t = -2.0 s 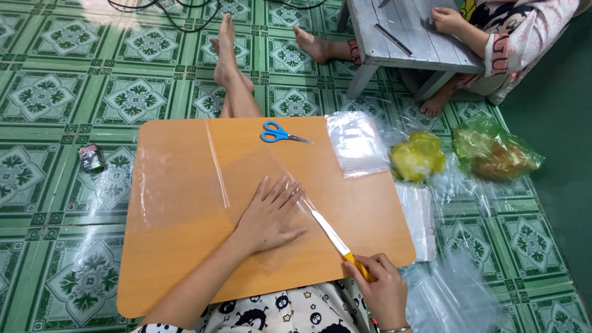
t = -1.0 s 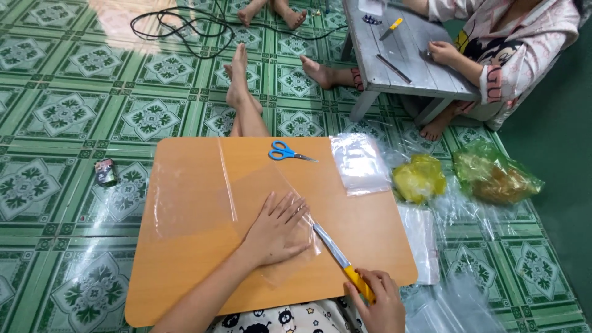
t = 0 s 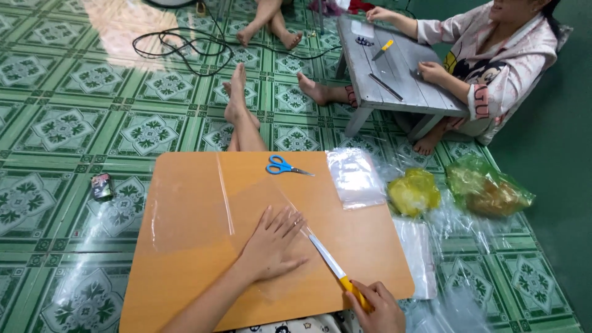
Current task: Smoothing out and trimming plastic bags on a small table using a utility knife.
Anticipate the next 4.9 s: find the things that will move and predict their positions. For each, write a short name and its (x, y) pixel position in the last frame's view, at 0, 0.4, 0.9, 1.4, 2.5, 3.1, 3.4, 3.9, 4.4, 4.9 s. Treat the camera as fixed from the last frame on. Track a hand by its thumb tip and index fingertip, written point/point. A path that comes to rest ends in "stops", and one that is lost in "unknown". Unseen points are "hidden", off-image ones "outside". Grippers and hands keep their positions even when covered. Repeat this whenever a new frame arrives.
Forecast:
yellow-handled knife: (339, 272) (331, 261) (332, 261) (331, 262) (326, 254) (320, 246) (316, 240) (312, 231) (299, 213) (290, 199)
right hand: (350, 296)/(355, 286) (341, 281)/(346, 272) (341, 283)/(346, 273) (342, 284)/(347, 274) (335, 272)/(340, 264) (330, 263)/(334, 254) (325, 255)/(330, 247) (321, 247)/(326, 240) (311, 228)/(314, 220) (306, 219)/(304, 208)

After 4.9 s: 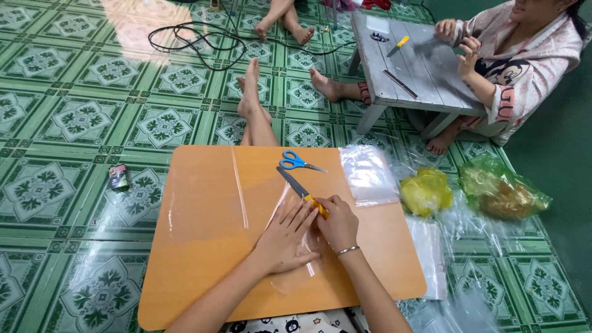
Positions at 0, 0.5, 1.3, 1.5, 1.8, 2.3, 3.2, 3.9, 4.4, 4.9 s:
yellow-handled knife: (304, 193) (300, 178) (312, 185) stops
clear plastic bag sheet: (286, 233) (286, 233) (289, 229) (292, 235) (256, 228) (210, 190) stops
left hand: (317, 259)/(316, 210) (320, 253)/(316, 205) (316, 252)/(323, 221) (297, 236)/(300, 212) (198, 193)/(184, 179) (141, 188)/(195, 188) (192, 173)/(185, 151) (242, 192)/(235, 171) (244, 192)/(235, 169) (230, 189)/(230, 173)
right hand: (318, 214)/(316, 203) (311, 191)/(312, 184) (317, 212)/(309, 209) (309, 217)/(306, 216) (281, 191)/(276, 191) (234, 175)/(232, 175) (242, 191)/(246, 178) (282, 165)/(271, 154) (278, 166)/(265, 157) (263, 202)/(249, 209)

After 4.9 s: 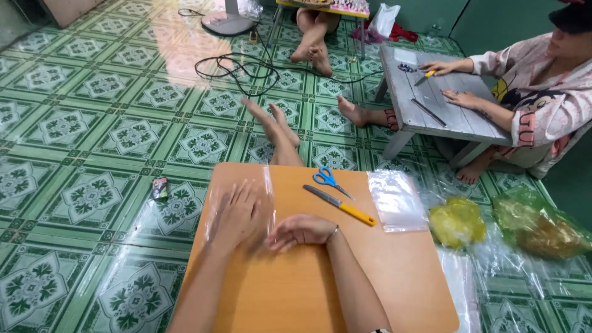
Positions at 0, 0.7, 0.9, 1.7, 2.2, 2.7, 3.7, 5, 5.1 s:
clear plastic bag sheet: (240, 205) (241, 203) (241, 201) (241, 204) (241, 205) (239, 204) (240, 204) (323, 265) (335, 263)
left hand: (258, 203)/(259, 188) (255, 205)/(238, 181) (255, 206)/(236, 182) (232, 193)/(217, 180) (220, 191)/(204, 195) (208, 191)/(206, 193) (204, 195)/(203, 189) (317, 226)/(323, 201) (327, 238)/(337, 212)
right hand: (289, 218)/(275, 224) (292, 194)/(287, 186) (286, 196)/(283, 187) unknown

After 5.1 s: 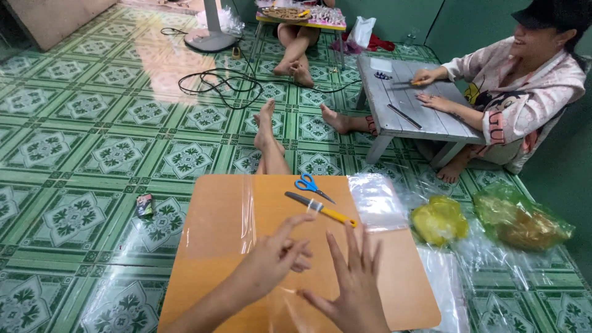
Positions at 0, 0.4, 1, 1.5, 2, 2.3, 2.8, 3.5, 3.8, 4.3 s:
clear plastic bag sheet: (310, 268) (309, 269) (328, 298) (341, 304) (337, 308) (345, 308) (353, 300) (353, 298) (351, 298) (352, 292)
left hand: (300, 244)/(310, 218) (310, 265)/(316, 234) (309, 289)/(318, 279) (318, 313)/(305, 312) (309, 303)/(311, 297) (314, 309)/(316, 306) outside/(321, 329) outside/(321, 332) outside/(322, 332) (311, 327)/(306, 276)
right hand: (301, 294)/(328, 234) (302, 291)/(313, 258) (346, 281)/(340, 272) (360, 297)/(353, 293) (366, 299)/(359, 295) (371, 302)/(368, 249) (352, 280)/(346, 278) (359, 274)/(352, 269) (357, 271)/(350, 267) (345, 254)/(341, 252)

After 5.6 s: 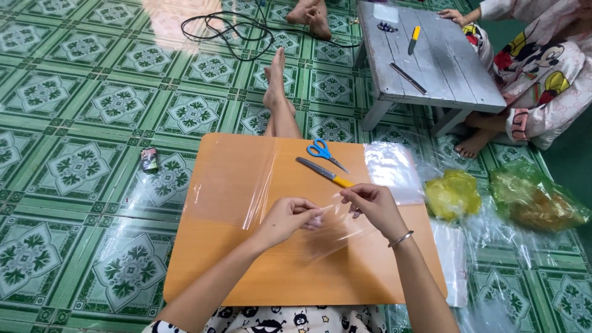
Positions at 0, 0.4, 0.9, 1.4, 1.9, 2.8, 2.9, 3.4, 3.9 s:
clear plastic bag sheet: (333, 231) (335, 229) (313, 221) (310, 224) (318, 224) (311, 220) stops
left hand: (318, 212)/(320, 210) (314, 208)/(315, 207) (303, 194)/(303, 196) (300, 197)/(300, 195) (304, 200)/(303, 199) (321, 267)/(319, 244) (321, 267)/(320, 245) (314, 274)/(315, 250) (310, 275)/(311, 251)
right hand: (346, 194)/(344, 195) (343, 190)/(342, 193) (303, 226)/(312, 204) (311, 258)/(322, 224) (316, 276)/(327, 241) (328, 268)/(326, 239) (327, 268)/(325, 239) (329, 266)/(327, 239) (331, 264)/(335, 235)

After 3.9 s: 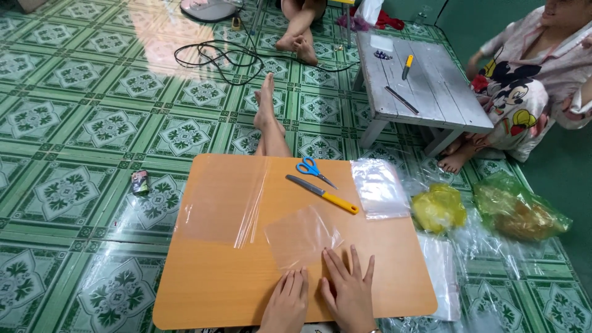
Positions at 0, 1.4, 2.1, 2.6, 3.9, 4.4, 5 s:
yellow-handled knife: (322, 193) (322, 193) (322, 193) (347, 216) (362, 294) (352, 248) (379, 214)
left hand: (303, 295)/(303, 269) (303, 300)/(303, 270) (300, 304)/(302, 271) (302, 307)/(303, 272) (301, 308)/(302, 274) (321, 321)/(325, 284) (335, 308)/(345, 289)
right hand: (323, 282)/(325, 252) (316, 292)/(328, 256) (330, 255)/(338, 232) (351, 242)/(357, 241) (377, 319)/(383, 321) (364, 265)/(349, 266) (383, 236)/(379, 234)

